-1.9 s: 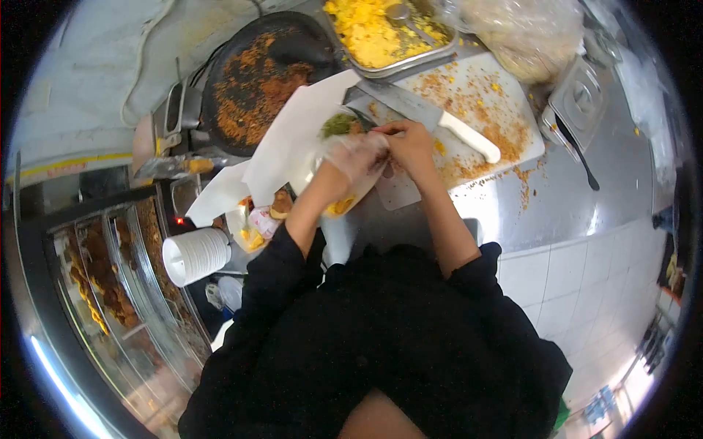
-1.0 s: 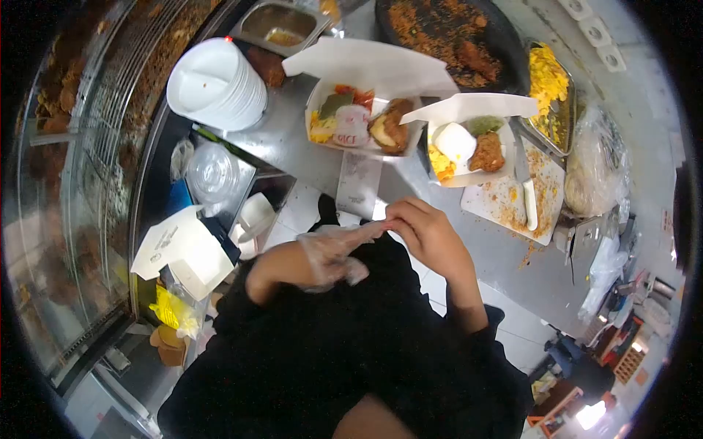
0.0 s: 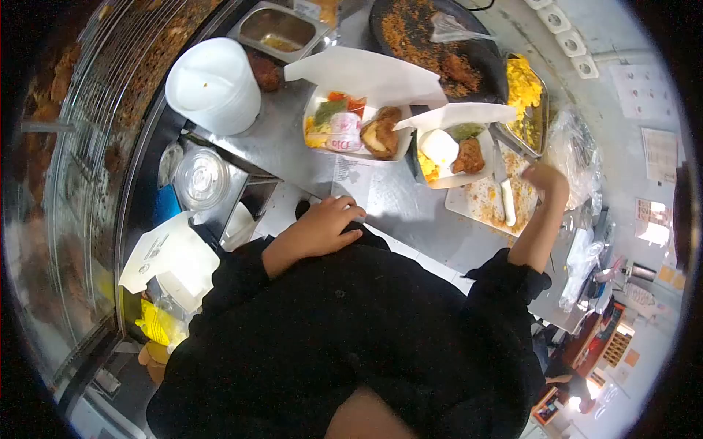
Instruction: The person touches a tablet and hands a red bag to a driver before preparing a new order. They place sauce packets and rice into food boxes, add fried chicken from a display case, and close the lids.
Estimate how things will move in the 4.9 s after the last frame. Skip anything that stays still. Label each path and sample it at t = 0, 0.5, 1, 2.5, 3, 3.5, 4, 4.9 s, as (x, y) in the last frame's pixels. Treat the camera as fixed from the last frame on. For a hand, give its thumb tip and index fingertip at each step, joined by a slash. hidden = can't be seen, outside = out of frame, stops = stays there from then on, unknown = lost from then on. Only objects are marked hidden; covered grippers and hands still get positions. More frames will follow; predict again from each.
red takeaway box with chicken, egg and white wrapped rice: (454, 148) (453, 149) (436, 218) (481, 214) (457, 213) (449, 209) stops
left hand: (356, 225)/(357, 209) (427, 173)/(405, 130) (441, 188)/(449, 154) (474, 169)/(493, 169) (428, 185)/(445, 169) (420, 185)/(436, 169) (418, 205)/(426, 173) (412, 215)/(431, 200)
right hand: (522, 170)/(525, 160) (487, 167)/(488, 163) (465, 245)/(467, 241) (515, 209)/(521, 198) (476, 240)/(486, 224) (471, 238)/(480, 220) (474, 248)/(481, 222) (435, 236)/(449, 209)

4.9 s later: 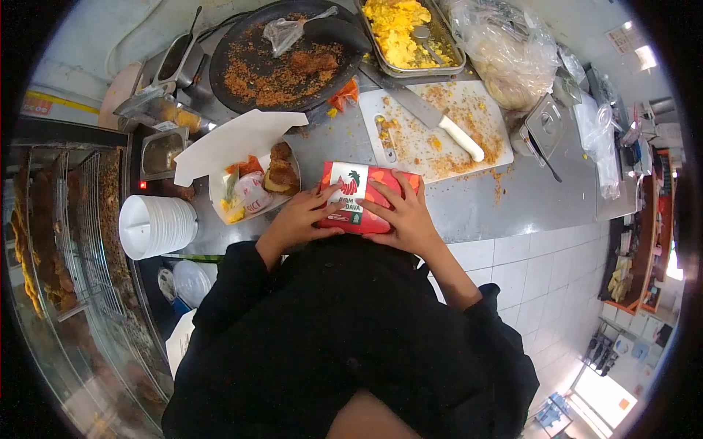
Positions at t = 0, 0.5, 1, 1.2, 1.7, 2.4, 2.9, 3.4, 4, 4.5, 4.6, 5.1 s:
red takeaway box with chicken, egg and white wrapped rice: (368, 199) (367, 196) (370, 194) (368, 194) (493, 216) (553, 184) stops
red takeaway box with chicken, sauce packets and labelled rice: (249, 173) (249, 173) (249, 173) (249, 173) (249, 173) (249, 173) (265, 183) (292, 190) (292, 177) (273, 183) (273, 182) (284, 184)
left hand: (336, 231)/(344, 206) (330, 227)/(342, 208) (332, 216)/(347, 204) (332, 211)/(347, 201) (296, 208)/(293, 192) (189, 172)/(164, 159) (206, 188)/(198, 187) (235, 181)/(229, 182) (217, 142)/(238, 142) (230, 158)/(232, 148) (231, 157)/(230, 145) (240, 195)/(235, 181)
right hand: (371, 236)/(364, 205) (384, 234)/(369, 220) (368, 231)/(375, 212) (370, 230)/(370, 206) (484, 244)/(499, 225) (434, 176)/(443, 170) (321, 179)/(327, 165) (343, 143)/(350, 128) (290, 139)/(319, 104) (300, 126)/(278, 127) (305, 126)/(292, 130) (340, 178)/(322, 159)

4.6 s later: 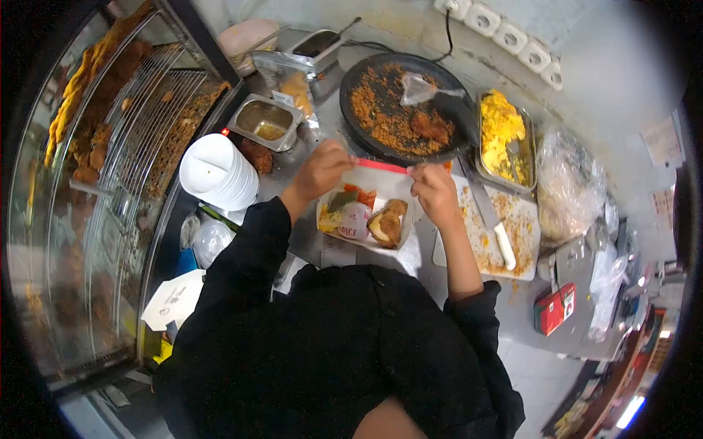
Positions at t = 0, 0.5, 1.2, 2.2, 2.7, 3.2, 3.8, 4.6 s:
red takeaway box with chicken, sauce packets and labelled rice: (366, 209) (366, 215) (354, 220) (349, 223) (359, 216) (360, 213) (361, 212) (355, 204)
left hand: (344, 167)/(355, 159) (328, 201)/(331, 188) (312, 183)/(322, 178) (310, 206)/(320, 189) (325, 210)/(326, 188) (324, 229)/(331, 208) (321, 224)/(332, 212) (348, 233)/(358, 220)
right hand: (419, 182)/(410, 180) (414, 234)/(412, 213) (395, 239)/(398, 214) (392, 216)/(407, 207) (398, 204)/(414, 194) (366, 243)/(359, 227) (382, 242)/(376, 227) (365, 237)/(366, 224)

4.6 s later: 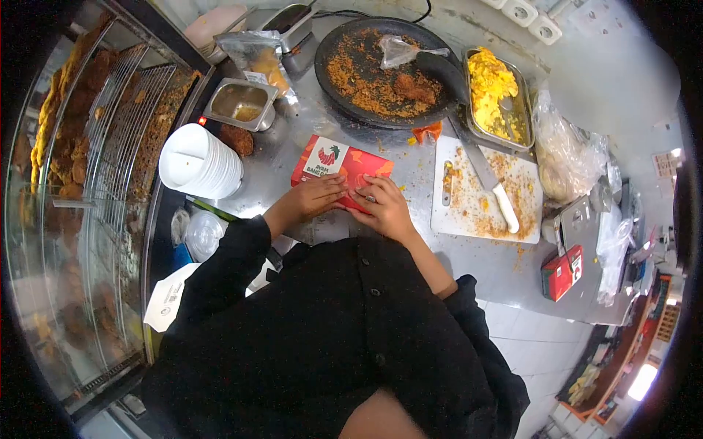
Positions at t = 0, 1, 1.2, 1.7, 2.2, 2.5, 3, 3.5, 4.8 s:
red takeaway box with chicken, sauce packets and labelled rice: (342, 176) (343, 167) (343, 167) (336, 166) (332, 168) (333, 171) (332, 170) (322, 177) (341, 180)
left hand: (336, 207)/(344, 192) (332, 199)/(345, 187) (328, 199)/(341, 175) (331, 199)/(342, 176) (332, 188)/(342, 175) (333, 189)/(344, 179) (323, 191)/(326, 180) (300, 200)/(301, 194) (314, 215)/(305, 196)
right hand: (354, 209)/(354, 195) (351, 205)/(353, 185) (346, 212)/(347, 182) (341, 204)/(345, 178) (352, 191)/(349, 176) (353, 190)/(350, 177) (353, 194)/(352, 186) (352, 205)/(358, 203) (356, 218)/(354, 165)

